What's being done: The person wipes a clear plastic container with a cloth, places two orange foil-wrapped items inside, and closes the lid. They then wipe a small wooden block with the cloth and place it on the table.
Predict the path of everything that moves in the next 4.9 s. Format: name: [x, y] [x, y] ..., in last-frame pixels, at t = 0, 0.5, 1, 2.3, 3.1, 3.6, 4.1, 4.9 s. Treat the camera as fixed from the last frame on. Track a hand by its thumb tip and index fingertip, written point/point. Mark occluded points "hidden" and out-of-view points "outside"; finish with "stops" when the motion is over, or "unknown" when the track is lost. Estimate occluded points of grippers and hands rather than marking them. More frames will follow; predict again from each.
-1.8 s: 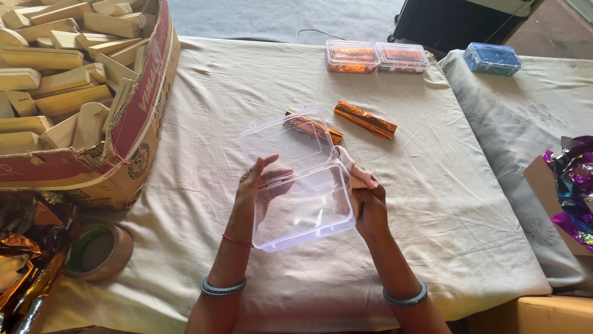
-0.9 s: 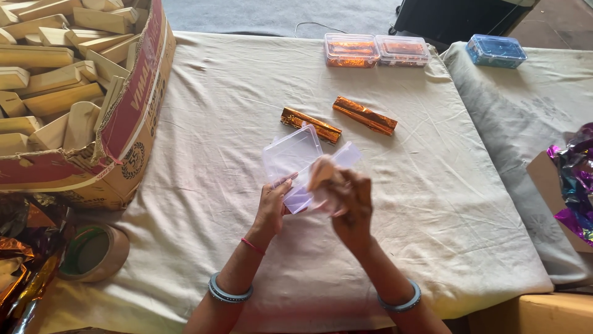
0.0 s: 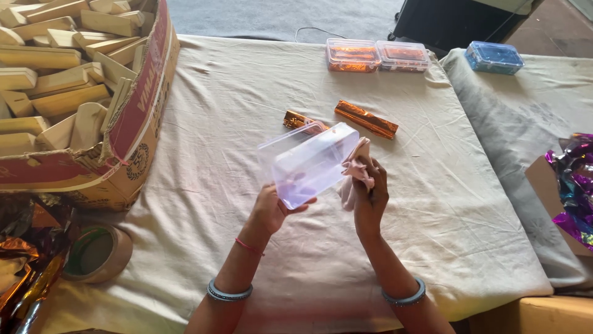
clear plastic container with hinged lid: [311, 165] [305, 164] [301, 168] [324, 181] [298, 180] [318, 195] [313, 183] [326, 205]
pink cloth: [357, 172] [305, 238] [322, 179] [311, 226] [333, 181] [286, 171] [293, 186] [404, 182]
left hand: [288, 179]/[301, 173] [282, 173]/[287, 162] [276, 170]/[294, 163] [304, 195]/[309, 177] [264, 165]/[289, 166] [277, 179]/[299, 176] [280, 173]/[297, 168] [298, 191]/[310, 182]
right hand: [357, 183]/[359, 165] [316, 245]/[310, 240] [321, 187]/[322, 170] [315, 227]/[303, 225] [337, 192]/[325, 180] [299, 181]/[290, 159] [303, 206]/[291, 190] [407, 181]/[404, 170]

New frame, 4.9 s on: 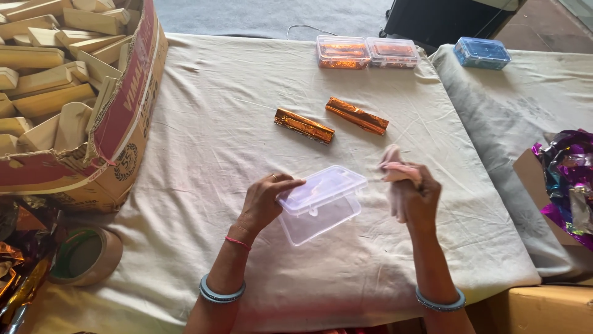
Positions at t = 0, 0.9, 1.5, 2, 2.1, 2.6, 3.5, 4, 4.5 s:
clear plastic container with hinged lid: [321, 202] [309, 208] [308, 192] [308, 209] [303, 207] [292, 177] [298, 161] [279, 178] [298, 182]
pink cloth: [397, 178] [300, 177] [372, 189] [317, 187] [312, 189] [351, 174] [302, 191] [375, 178] [419, 188]
left hand: [292, 189]/[305, 179] [291, 190]/[286, 157] [277, 181]/[278, 167] [286, 185]/[294, 179] [282, 181]/[288, 177] [262, 177]/[271, 171] [260, 174]/[263, 163] [237, 168]/[240, 158] [261, 168]/[267, 161]
right hand: [401, 177]/[397, 166] [310, 187]/[299, 183] [371, 194]/[365, 183] [325, 180]/[319, 172] [304, 205]/[310, 186] [355, 179]/[350, 167] [308, 200]/[302, 188] [376, 192]/[377, 179] [328, 156]/[325, 150]

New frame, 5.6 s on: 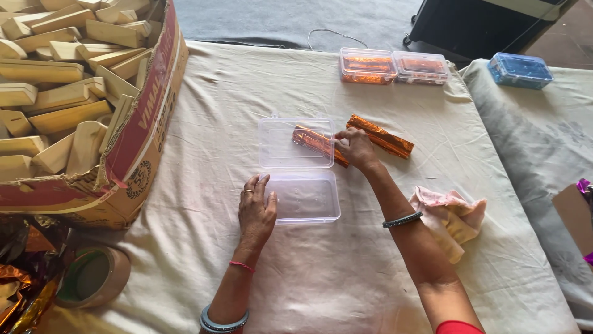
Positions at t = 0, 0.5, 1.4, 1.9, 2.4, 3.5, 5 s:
orange foil-wrapped item: [321, 146] [317, 144] [320, 148] [364, 175] [286, 189] [293, 180] [292, 178]
left hand: [273, 194]/[267, 175] [271, 193]/[266, 175] [266, 191]/[263, 176] [266, 186]/[265, 175] [263, 183]/[264, 174] [271, 195]/[266, 180] [265, 187]/[263, 172]
right hand: [332, 142]/[335, 137] [323, 150]/[329, 145] [321, 154]/[328, 153] [372, 178]/[371, 170] [299, 192]/[301, 184] [324, 178]/[324, 170] [378, 148]/[380, 138]

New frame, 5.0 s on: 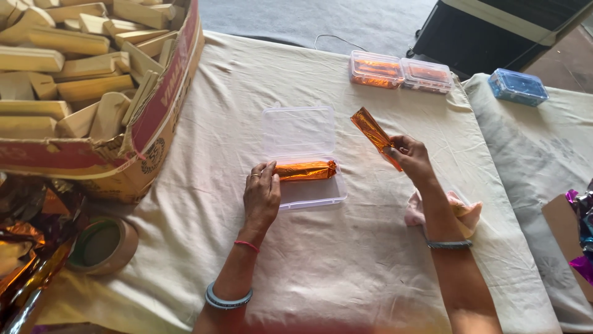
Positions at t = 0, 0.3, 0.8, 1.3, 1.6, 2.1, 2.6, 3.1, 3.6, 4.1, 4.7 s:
clear plastic container with hinged lid: [304, 167] [302, 168] [301, 166] [300, 166] [301, 166] [301, 166] [302, 168] [325, 164] [345, 148] [345, 156] [342, 159]
orange foil-wrapped item: [304, 171] [304, 171] [304, 171] [304, 171] [304, 171] [304, 171] [307, 171] [352, 152] [352, 152] [352, 152] [365, 154]
orange foil-wrapped item: [378, 138] [310, 178] [302, 191] [308, 189] [308, 189] [310, 189] [313, 190] [345, 172] [345, 172] [345, 172] [355, 166]
left hand: [275, 176]/[274, 162] [264, 166]/[272, 162] [282, 183]/[279, 179] [279, 184]/[275, 181] [275, 191]/[274, 187] [278, 192]/[277, 193] [281, 183]/[277, 169] [291, 168]/[282, 150] [330, 173]/[315, 138] [310, 153]/[298, 134] [307, 156]/[315, 151]
right hand: [385, 148]/[388, 139] [341, 179]/[333, 166] [320, 195]/[312, 187] [339, 182]/[336, 177] [332, 188]/[331, 183] [336, 190]/[334, 187] [332, 171]/[328, 166] [361, 168]/[362, 157] [376, 149]/[382, 142] [410, 137]/[384, 139] [370, 161]/[375, 145]

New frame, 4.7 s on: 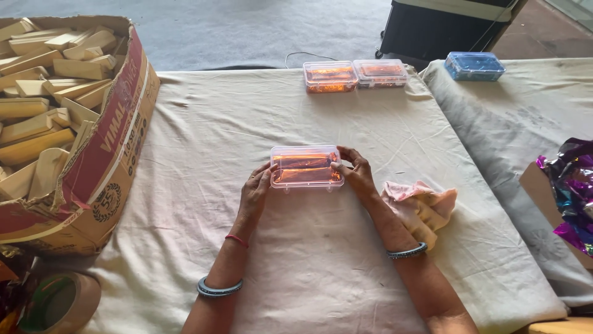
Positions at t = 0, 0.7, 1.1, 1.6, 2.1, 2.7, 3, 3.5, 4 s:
clear plastic container with hinged lid: [306, 168] [304, 163] [302, 159] [295, 155] [262, 103] [271, 81] [279, 83] [271, 81] [271, 81]
orange foil-wrapped item: [305, 161] [307, 157] [301, 150] [293, 147] [263, 96] [272, 75] [281, 79] [271, 78] [271, 78]
orange foil-wrapped item: [306, 174] [308, 171] [304, 165] [297, 162] [267, 108] [273, 85] [281, 88] [272, 86] [272, 86]
left hand: [267, 171]/[277, 165] [273, 177]/[271, 161] [270, 171]/[263, 162] [266, 170]/[267, 162] [238, 117]/[239, 116] [248, 89]/[248, 90] [252, 92]/[254, 97] [247, 84]/[234, 82] [272, 230]/[269, 205]
right hand: [334, 165]/[338, 147] [325, 162]/[334, 146] [327, 163]/[335, 148] [326, 163]/[323, 161] [316, 172]/[319, 161] [315, 185]/[316, 174] [317, 186]/[317, 174] [308, 186]/[309, 175] [297, 196]/[297, 186]

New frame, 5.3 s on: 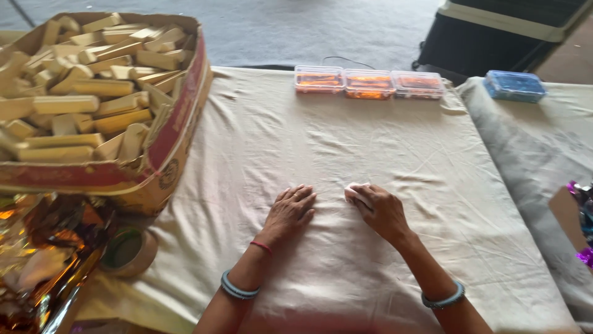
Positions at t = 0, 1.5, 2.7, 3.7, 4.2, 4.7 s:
pink cloth: [356, 193] [348, 190] [379, 173] [346, 187] [353, 184] [351, 175]
left hand: [314, 211]/[314, 193] [111, 107]/[106, 76] [320, 195]/[318, 180] [319, 207]/[318, 198] [323, 206]/[318, 198] [330, 207]/[325, 186]
right hand: [351, 197]/[350, 189] [341, 206]/[341, 187] [375, 174]/[381, 164] [345, 201]/[335, 188] [349, 193]/[342, 180] [341, 189]/[339, 173]

